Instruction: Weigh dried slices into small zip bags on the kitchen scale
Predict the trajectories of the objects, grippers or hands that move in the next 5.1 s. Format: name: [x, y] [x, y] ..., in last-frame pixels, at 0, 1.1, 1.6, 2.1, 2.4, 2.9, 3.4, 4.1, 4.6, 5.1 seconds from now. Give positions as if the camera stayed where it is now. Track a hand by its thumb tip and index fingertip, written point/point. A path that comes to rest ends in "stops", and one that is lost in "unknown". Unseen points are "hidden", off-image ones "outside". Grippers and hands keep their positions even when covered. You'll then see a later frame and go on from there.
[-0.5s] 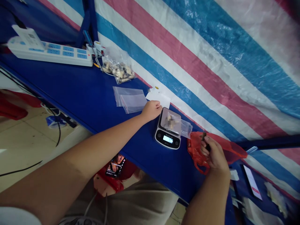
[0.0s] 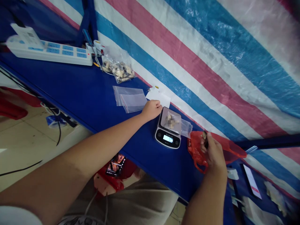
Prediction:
dark-edged dried slice: [205, 139] [198, 134] [198, 134] [198, 134] [197, 134] [195, 132] [187, 129] [187, 129] [186, 129] [182, 130]
left hand: [160, 107]/[154, 108] [160, 107]/[155, 108] [160, 107]/[154, 108] [160, 107]/[154, 108] [160, 107]/[155, 108] [164, 105]/[157, 108] [170, 117]/[169, 116] stops
right hand: [208, 132]/[201, 138] [200, 133]/[199, 133] [200, 132]/[199, 133] [200, 133]/[199, 132] [199, 133]/[199, 131] [197, 132]/[197, 130] [190, 129]/[189, 127] [189, 129]/[189, 127] [188, 128]/[187, 127] [185, 126]/[186, 129]

